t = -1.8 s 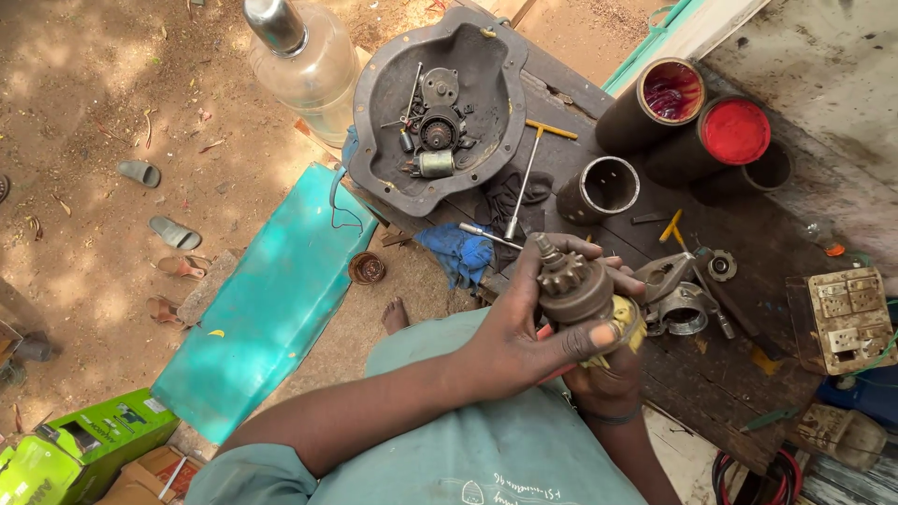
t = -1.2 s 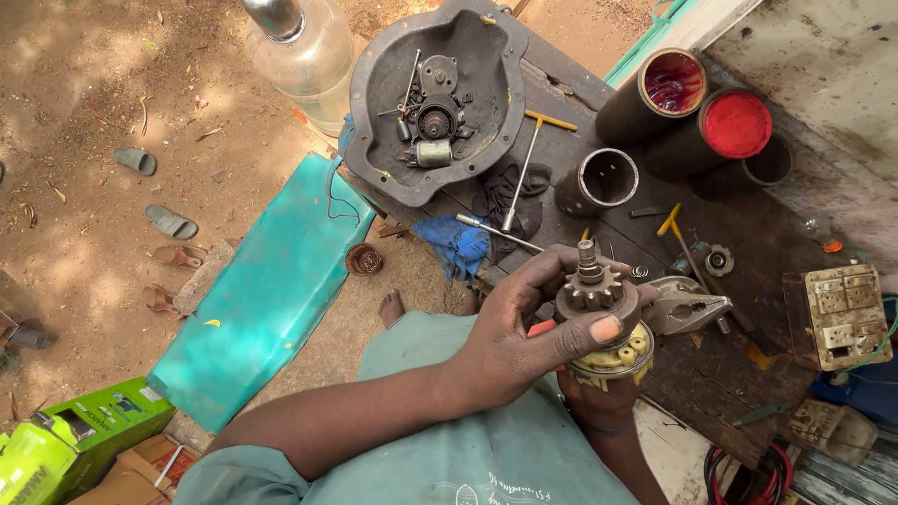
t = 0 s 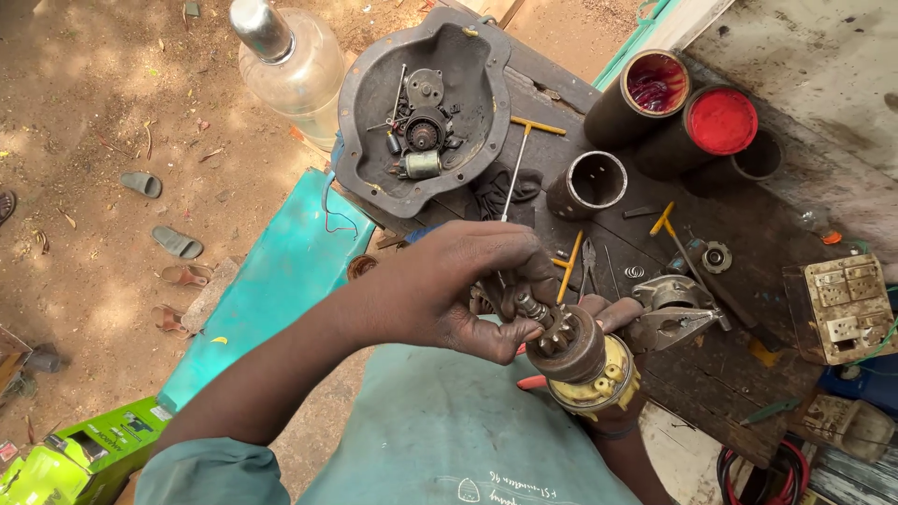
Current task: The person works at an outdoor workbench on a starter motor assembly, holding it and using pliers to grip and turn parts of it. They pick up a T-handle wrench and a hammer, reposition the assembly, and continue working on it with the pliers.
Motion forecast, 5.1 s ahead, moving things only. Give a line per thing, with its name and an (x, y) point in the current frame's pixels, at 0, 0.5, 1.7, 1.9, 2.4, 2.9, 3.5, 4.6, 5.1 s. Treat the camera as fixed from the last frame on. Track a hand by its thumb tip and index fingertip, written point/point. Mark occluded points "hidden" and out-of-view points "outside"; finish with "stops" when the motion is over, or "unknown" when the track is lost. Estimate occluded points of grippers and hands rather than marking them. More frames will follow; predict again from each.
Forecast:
starter drive gear assembly with yellow base: (578, 355) (613, 346) (617, 295) (611, 292) (551, 243) (521, 235) (498, 236) (507, 217) (506, 217)
pliers with coral-red handles: (648, 331) (673, 326) (711, 324) (708, 336) (650, 331) (612, 290) (589, 278) (561, 264) (565, 259)
left hand: (521, 343)/(533, 294) (576, 327)/(595, 299) (594, 281)/(623, 267) (593, 279)/(611, 262) (559, 248)/(555, 217) (543, 254)/(524, 208) (521, 263)/(509, 215) (502, 235)/(505, 196) (510, 238)/(502, 195)
right hand: (612, 389)/(627, 368) (617, 380)/(634, 345) (668, 321)/(679, 294) (688, 329)/(685, 308) (644, 335)/(637, 340) (601, 325)/(617, 309) (581, 311)/(603, 304) (553, 308)/(575, 296) (553, 303)/(577, 292)

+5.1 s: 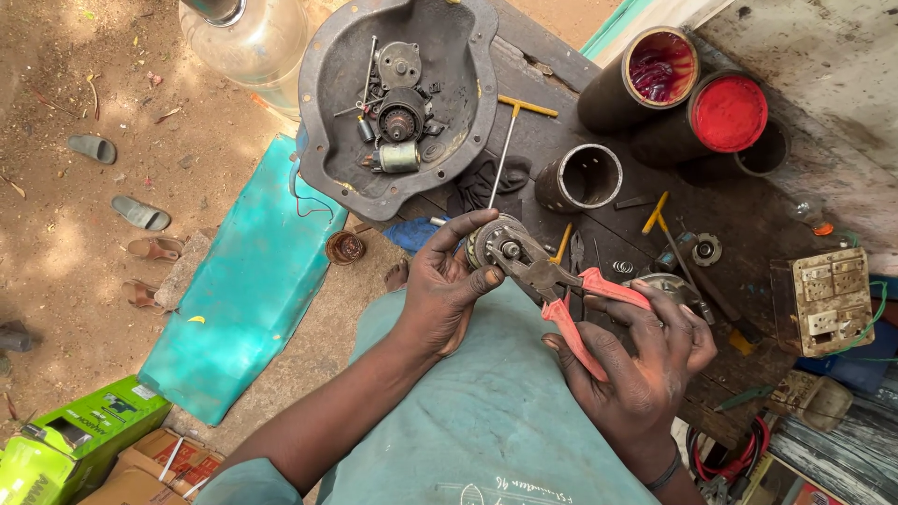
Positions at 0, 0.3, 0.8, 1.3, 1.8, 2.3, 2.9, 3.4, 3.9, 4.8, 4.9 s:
left hand: (501, 277)/(493, 215) (505, 273)/(493, 213) (504, 274)/(495, 217) (506, 272)/(495, 217) (506, 278)/(499, 222) (505, 274)/(497, 221) (503, 270)/(497, 217) (506, 273)/(497, 219) (506, 274)/(499, 220) (465, 237)/(474, 192) (409, 248)/(486, 214)
right hand: (550, 341)/(576, 331) (551, 339)/(574, 325) (563, 333)/(577, 326) (559, 335)/(578, 325) (558, 339)/(581, 327) (554, 341)/(579, 323) (578, 328)/(612, 289) (580, 314)/(609, 279) (600, 325)/(603, 278) (584, 329)/(599, 286) (581, 324)/(599, 282)

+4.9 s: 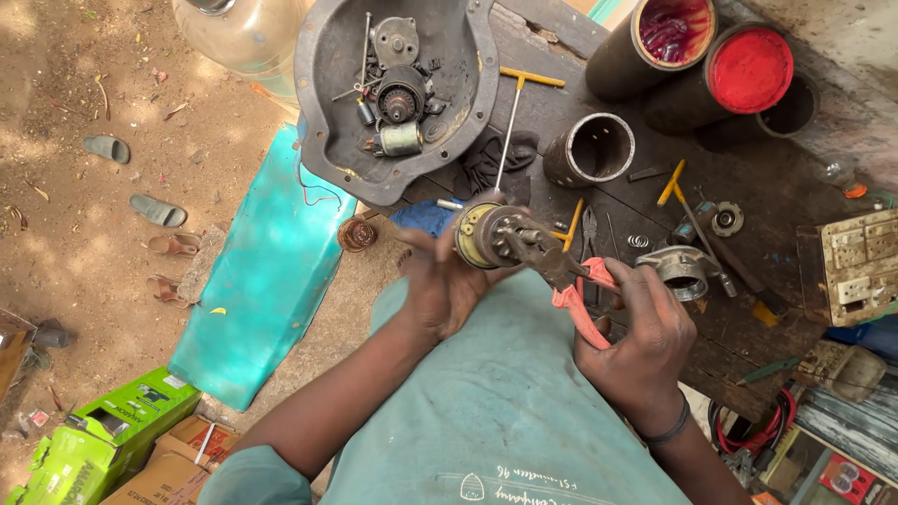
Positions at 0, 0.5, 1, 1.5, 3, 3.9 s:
starter drive gear assembly with yellow base: (488, 236) (509, 194) (504, 226) (506, 226) (529, 229) (500, 248)
pliers with coral-red handles: (572, 278) (558, 233) (537, 260) (535, 256) (553, 254) (551, 246)
left hand: (403, 238)/(482, 197) (601, 230)/(610, 244) (555, 243)/(557, 268) (571, 251)/(551, 277) (536, 247)/(528, 213) (506, 256)/(497, 238)
right hand: (586, 305)/(602, 262) (552, 270)/(576, 247) (529, 288)/(544, 283) (521, 287)/(534, 284) (553, 292)/(540, 263) (555, 287)/(546, 256)

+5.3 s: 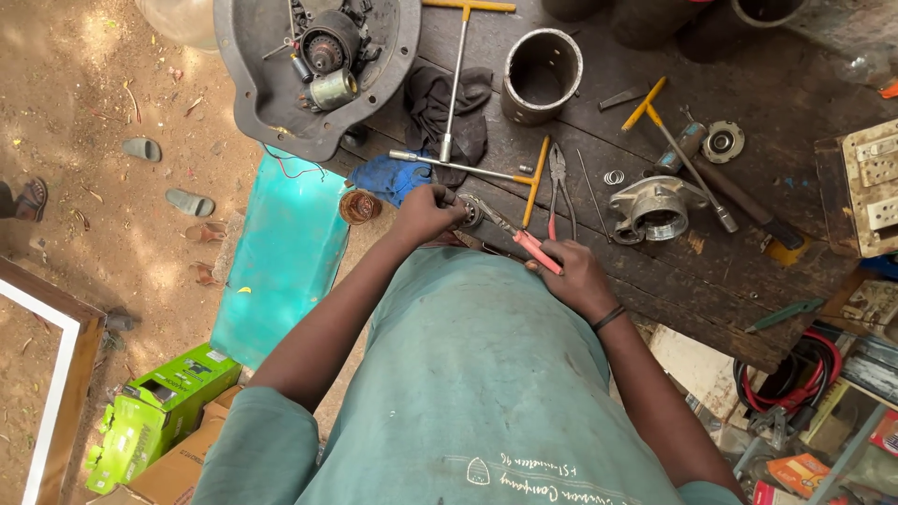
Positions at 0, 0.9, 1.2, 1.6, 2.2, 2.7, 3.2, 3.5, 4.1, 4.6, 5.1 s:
pliers with coral-red handles: (521, 238) (508, 218) (503, 211) (504, 213) (501, 220) (504, 212) (507, 211) (506, 211) (508, 203) (505, 208) (530, 205)
left hand: (463, 211)/(455, 209) (464, 215)/(452, 201) (463, 213)/(452, 202) (466, 211)/(454, 201) (466, 227)/(458, 186) (452, 196)/(452, 187) (453, 192)/(459, 198) (451, 193)/(458, 203) stops
right hand: (528, 265)/(538, 253) (531, 236)/(519, 226) (528, 224)/(516, 213) (530, 229)/(523, 220) (514, 243)/(512, 234) (517, 246)/(504, 228) (517, 247)/(504, 228) (521, 244)/(508, 226) (528, 232)/(508, 206) (516, 239)/(503, 215) (528, 239)/(531, 221)

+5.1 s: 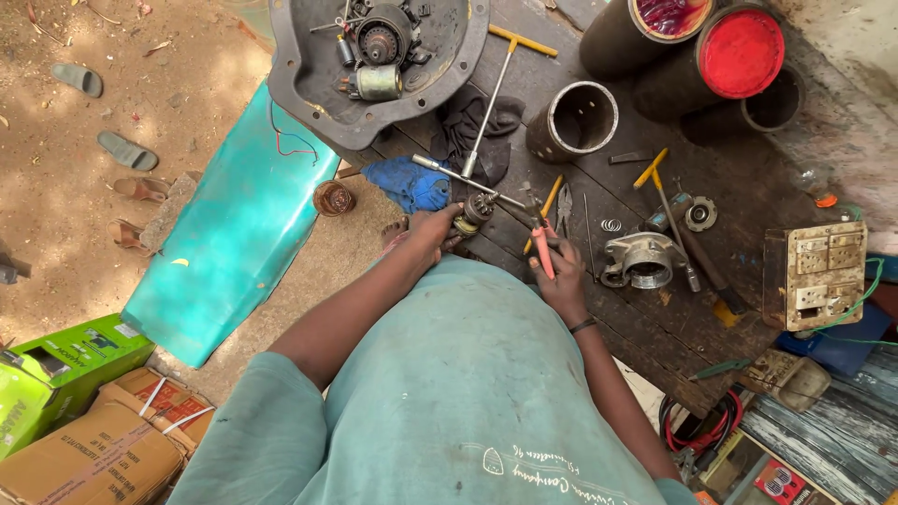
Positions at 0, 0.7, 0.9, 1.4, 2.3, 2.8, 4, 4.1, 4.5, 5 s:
starter drive gear assembly with yellow base: (474, 213) (477, 211) (476, 208) (485, 194) (483, 188) (480, 175) (487, 182) (484, 180) (480, 190) (493, 212)
pliers with coral-red handles: (536, 231) (526, 240) (526, 237) (528, 234) (522, 229) (519, 241) (508, 226) (507, 223) (511, 229) (526, 239)
left hand: (461, 203)/(460, 215) (462, 205)/(459, 215) (461, 204)/(458, 215) (471, 193)/(469, 201) (471, 184)/(460, 198) (472, 172)/(455, 181) (476, 184)/(462, 190) (472, 183)/(462, 190) (460, 186)/(461, 197) (478, 206)/(477, 217)
right hand: (529, 262)/(534, 246) (525, 280)/(531, 255) (522, 279)/(532, 256) (517, 272)/(527, 251) (513, 263)/(514, 238) (513, 276)/(510, 250) (485, 264)/(493, 230) (483, 264)/(490, 235) (497, 270)/(506, 255) (512, 278)/(524, 268)

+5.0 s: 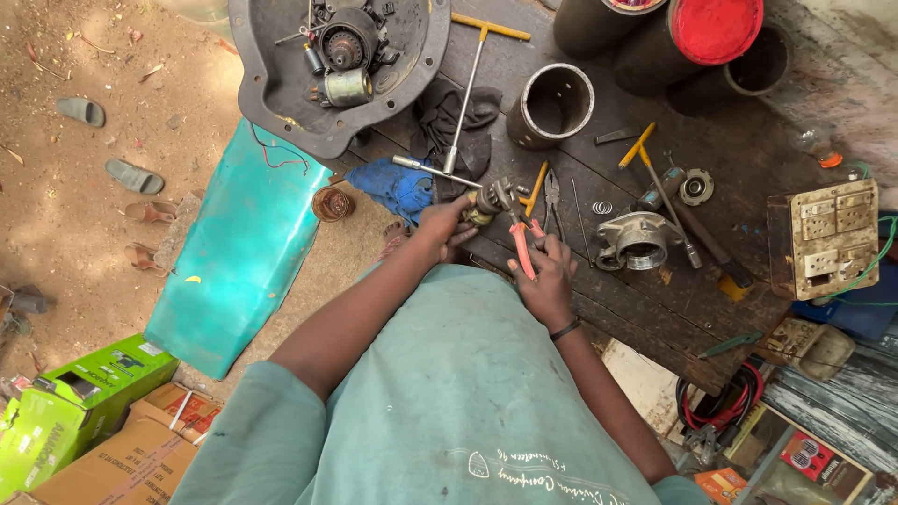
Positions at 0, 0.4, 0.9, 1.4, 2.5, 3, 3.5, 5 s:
pliers with coral-red handles: (519, 227) (526, 238) (535, 231) (538, 227) (550, 237) (549, 226) (548, 218) (580, 184)
left hand: (470, 197)/(470, 208) (477, 213)/(474, 223) (479, 205)/(468, 213) (483, 207)/(473, 199) (483, 197)/(485, 191) stops
right hand: (508, 267)/(520, 256) (521, 279)/(524, 254) (530, 268)/(532, 250) (537, 264)/(544, 257) (556, 273)/(558, 263) (557, 266)/(559, 253) (560, 257)/(568, 240) (514, 210)/(512, 199)

